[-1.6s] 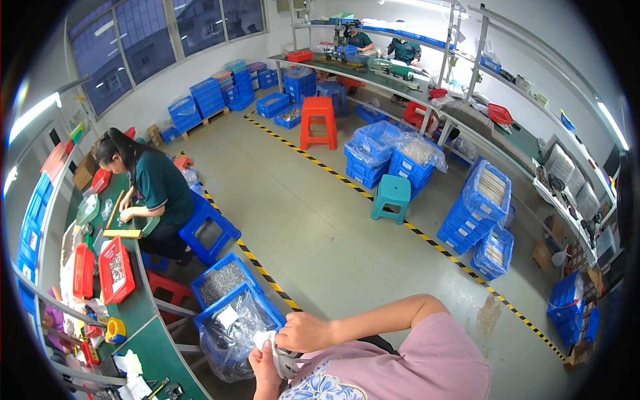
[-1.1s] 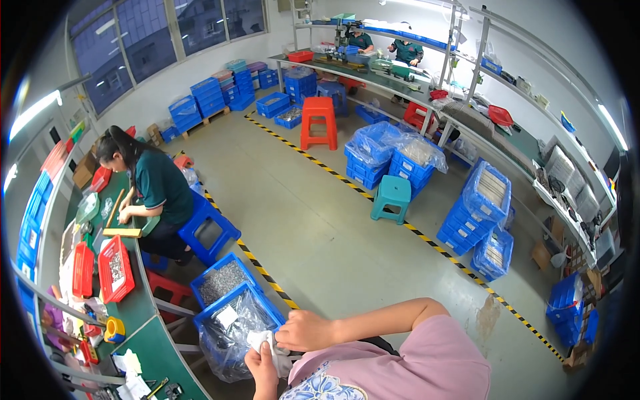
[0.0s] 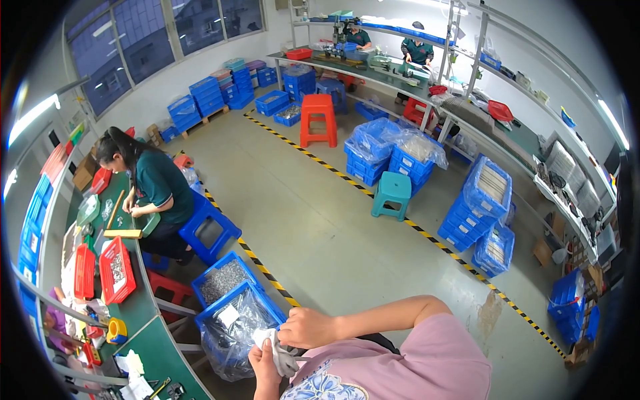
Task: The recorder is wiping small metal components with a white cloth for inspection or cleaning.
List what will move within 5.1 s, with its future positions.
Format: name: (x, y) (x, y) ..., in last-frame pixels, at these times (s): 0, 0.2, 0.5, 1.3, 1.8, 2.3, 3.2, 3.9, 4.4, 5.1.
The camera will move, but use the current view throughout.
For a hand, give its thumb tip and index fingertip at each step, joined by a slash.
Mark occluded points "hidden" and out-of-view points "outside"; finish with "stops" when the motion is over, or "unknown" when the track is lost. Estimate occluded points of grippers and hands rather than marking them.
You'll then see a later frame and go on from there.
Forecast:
right hand: (283, 345)/(290, 339) (282, 343)/(293, 344) (283, 343)/(293, 344) (282, 341)/(290, 346) (284, 340)/(289, 345) (283, 339)/(289, 341) (287, 338)/(285, 333) (286, 336)/(289, 331) (283, 329)/(288, 330) (289, 329)/(293, 325)

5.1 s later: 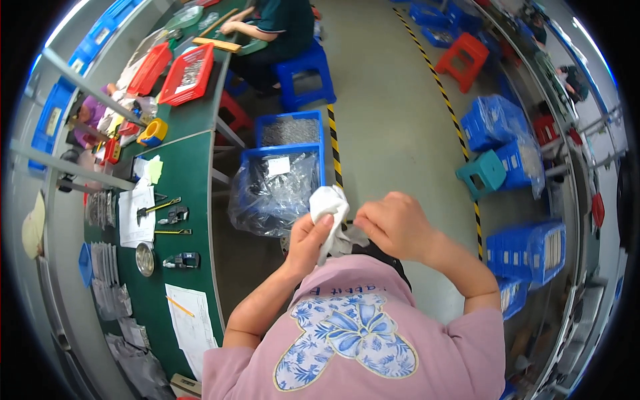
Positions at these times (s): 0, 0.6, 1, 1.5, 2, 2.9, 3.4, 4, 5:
white cloth glove: (330, 210) (288, 235) (239, 237) (217, 235) (233, 232) (291, 213) (235, 194) (199, 220) (199, 207)
small metal pin: (350, 222) (283, 234) (249, 239) hidden hidden hidden (243, 183) (184, 179) (191, 166)
left hand: (325, 216)/(340, 217) (297, 244)/(300, 246) (241, 241)/(252, 242) (218, 242)/(225, 244) (230, 233)/(241, 236) (292, 210)/(303, 213) (233, 190)/(245, 194) (192, 221)/(198, 217) (192, 215)/(197, 208)
right hand: (362, 224)/(368, 223) (310, 233)/(317, 238) (251, 243)/(259, 242) (228, 246)/(237, 252) (239, 243)/(246, 241) (304, 218)/(304, 211) (242, 188)/(243, 182) (184, 178)/(189, 175) (188, 168)/(185, 166)

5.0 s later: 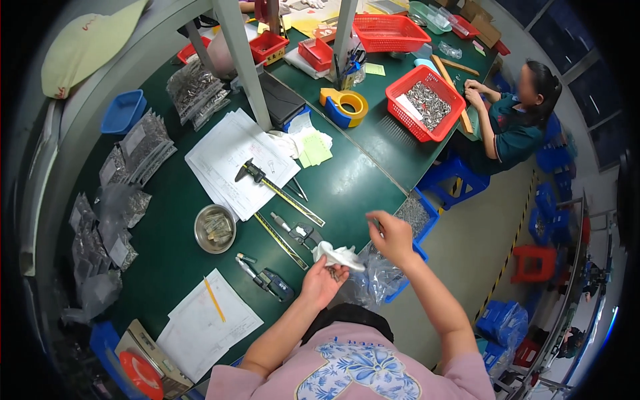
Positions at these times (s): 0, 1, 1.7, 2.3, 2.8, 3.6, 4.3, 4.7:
white cloth glove: (338, 257) (298, 265) (327, 232) (423, 334) (426, 342) (430, 347) (430, 341) (428, 346)
small metal pin: hidden hidden (332, 259) (436, 342) (431, 354) (443, 355) (439, 354) (442, 360)
left hand: (322, 254)/(334, 255) (282, 266)/(292, 262) (310, 238)/(330, 236) (416, 328)/(423, 332) (427, 345)/(424, 346) (434, 344)/(436, 342) stops
right hand: (372, 223)/(370, 216) (327, 119)/(332, 117) (347, 265)/(346, 259) (438, 345)/(442, 342) (430, 359)/(436, 354) (446, 359)/(450, 360) (440, 357)/(444, 356) (441, 361)/(448, 361)

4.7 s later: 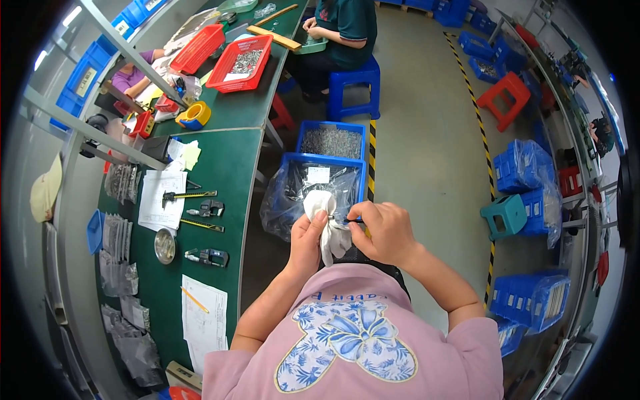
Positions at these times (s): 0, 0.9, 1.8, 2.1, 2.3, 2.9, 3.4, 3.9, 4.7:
white cloth glove: (326, 217) (320, 213) (323, 219) (325, 220) (324, 220) (325, 222) (319, 231) (324, 226) (342, 224)
small metal pin: (352, 221) (340, 223) (344, 227) (342, 228) (343, 228) (343, 233) (332, 239) (336, 235) (357, 239)
left hand: (320, 210)/(332, 212) (324, 219)/(332, 219) (326, 222)/(333, 225) (328, 222)/(335, 226) (329, 223)/(334, 226) (330, 229)/(335, 230) (321, 235)/(326, 235) (324, 228)/(330, 230) (348, 233)/(350, 235)
right hand: (355, 224)/(358, 217) (352, 226)/(360, 223) (353, 230)/(358, 227) (352, 232)/(356, 231) (349, 231)/(352, 230) (348, 239)/(350, 236) (340, 242)/(344, 242) (340, 241)/(346, 240) (363, 236)/(368, 249)

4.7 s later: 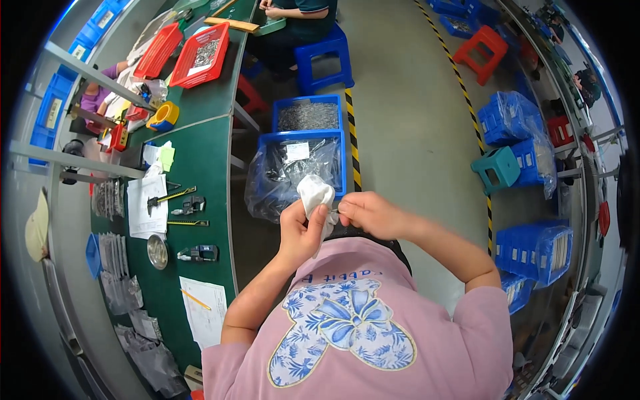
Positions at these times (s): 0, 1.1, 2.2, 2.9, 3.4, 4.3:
white cloth glove: (317, 197) (312, 202) (315, 202) (322, 205) (317, 205) (263, 216)
small metal pin: (335, 210) (325, 213) (328, 212) (333, 212) (329, 214) (275, 219)
left hand: (324, 205)/(328, 208) (316, 208)/(322, 212) (319, 205)/(326, 211) (325, 205)/(333, 209) (323, 210)/(328, 212) (268, 219)/(275, 218)
right hand: (341, 207)/(349, 219) (332, 218)/(340, 214) (334, 213)/(344, 216) (339, 215)/(352, 215) (334, 214)/(346, 226) (279, 220)/(283, 215)

